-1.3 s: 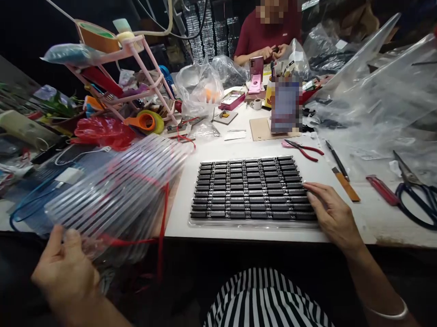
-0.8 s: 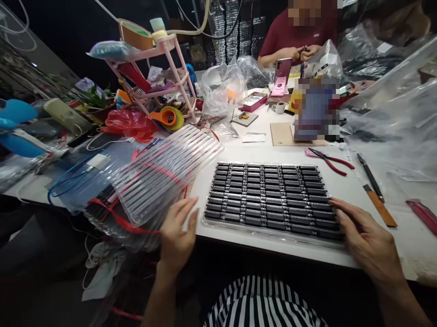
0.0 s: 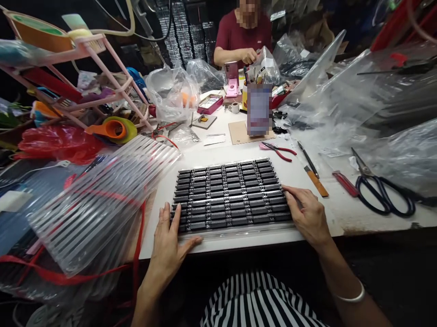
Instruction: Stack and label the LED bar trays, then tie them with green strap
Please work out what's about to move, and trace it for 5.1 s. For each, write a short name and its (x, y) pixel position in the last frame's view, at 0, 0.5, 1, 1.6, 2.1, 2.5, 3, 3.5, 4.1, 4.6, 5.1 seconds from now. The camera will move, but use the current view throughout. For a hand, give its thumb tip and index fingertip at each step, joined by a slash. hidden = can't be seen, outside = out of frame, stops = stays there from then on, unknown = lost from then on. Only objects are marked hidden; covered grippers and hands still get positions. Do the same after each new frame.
pink paper label: (265, 145) (265, 145) (265, 145) (265, 145) (265, 145) (272, 146) (294, 195) (294, 193) (297, 193) stops
left hand: (195, 231)/(178, 204) (216, 228)/(203, 203) (219, 230)/(209, 204) (296, 232)/(301, 219) (281, 220)/(293, 208) (262, 191)/(270, 188) (293, 220)/(294, 201) (295, 225)/(294, 201) stops
right hand: (288, 194)/(281, 189) (288, 197)/(281, 190) (286, 153)/(287, 157) (283, 155)/(283, 156) (279, 150)/(277, 145) (280, 149)/(278, 152) (314, 209)/(296, 196) (313, 199)/(293, 188) (321, 160)/(317, 164) (314, 169)/(311, 167) unknown

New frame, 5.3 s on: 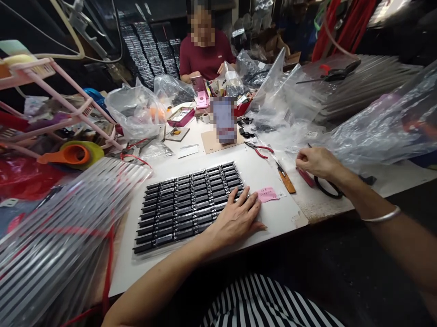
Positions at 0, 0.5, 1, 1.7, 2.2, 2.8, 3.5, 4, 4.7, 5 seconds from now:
black pen: (279, 164) (282, 161) (336, 181) (328, 188) (305, 189) (312, 189) (338, 220) (331, 208) (320, 215) (297, 188)
right hand: (296, 161)/(297, 163) (282, 169)/(285, 169) (322, 191)/(328, 191) (288, 178)/(288, 177) (273, 188)/(274, 186) (275, 189)/(276, 189) (311, 200)/(300, 194) (308, 189)/(300, 185) (300, 196)/(291, 191) (281, 173)/(275, 172)

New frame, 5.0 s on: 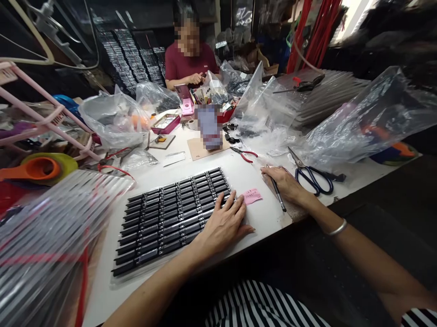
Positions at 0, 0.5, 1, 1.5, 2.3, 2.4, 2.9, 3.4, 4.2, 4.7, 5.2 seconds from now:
black pen: (277, 191) (285, 205) (280, 200) (278, 203) (280, 204) (279, 203) (284, 201) (281, 202) (288, 187) (289, 195) (296, 186)
right hand: (265, 176)/(260, 176) (252, 200)/(250, 197) (251, 202)/(253, 208) (251, 202)/(255, 209) (251, 201)/(259, 208) (251, 201)/(259, 208) (253, 201)/(258, 207) (253, 200)/(258, 207) (257, 194)/(262, 200) (260, 197)/(262, 201) (265, 186)/(269, 194)

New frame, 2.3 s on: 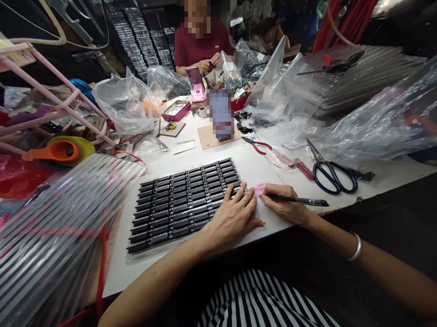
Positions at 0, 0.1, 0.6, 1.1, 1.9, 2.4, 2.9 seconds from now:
black pen: (295, 200) (295, 199) (300, 197) (297, 197) (306, 182) (307, 190) (316, 182)
right hand: (263, 194)/(271, 202) (263, 194)/(271, 202) (265, 194)/(270, 201) (265, 193)/(270, 201) (269, 188)/(275, 194) (273, 191)/(275, 195) (280, 180)/(283, 188)

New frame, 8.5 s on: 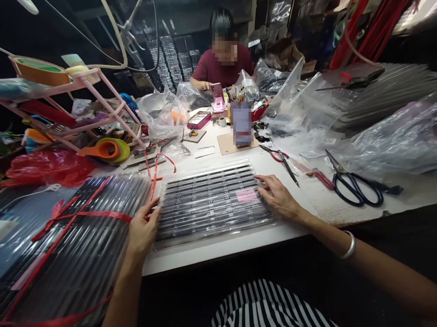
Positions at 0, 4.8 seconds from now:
clear ribbed plastic tray lid: (212, 200) (432, 288)
left hand: (163, 205)/(159, 197) (318, 236)/(314, 231)

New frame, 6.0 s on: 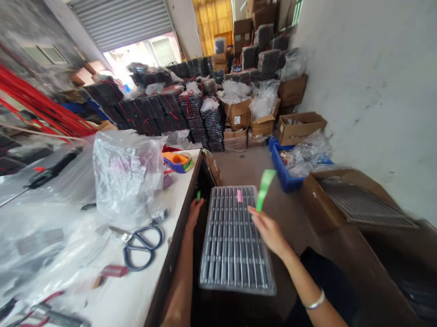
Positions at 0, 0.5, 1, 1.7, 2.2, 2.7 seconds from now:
green strap: (262, 195) (232, 216) (239, 227) (235, 235) (233, 225) (237, 209)
left hand: (203, 197)/(204, 200) (238, 173)/(232, 181) (235, 274)/(237, 282) (238, 277)/(240, 288) (229, 232)/(228, 241) (237, 220)/(233, 216)
right hand: (256, 220)/(252, 211) (230, 236)/(236, 219) (233, 234)/(238, 216) (239, 233)/(236, 220) (235, 240)/(226, 233) (267, 214)/(250, 205)

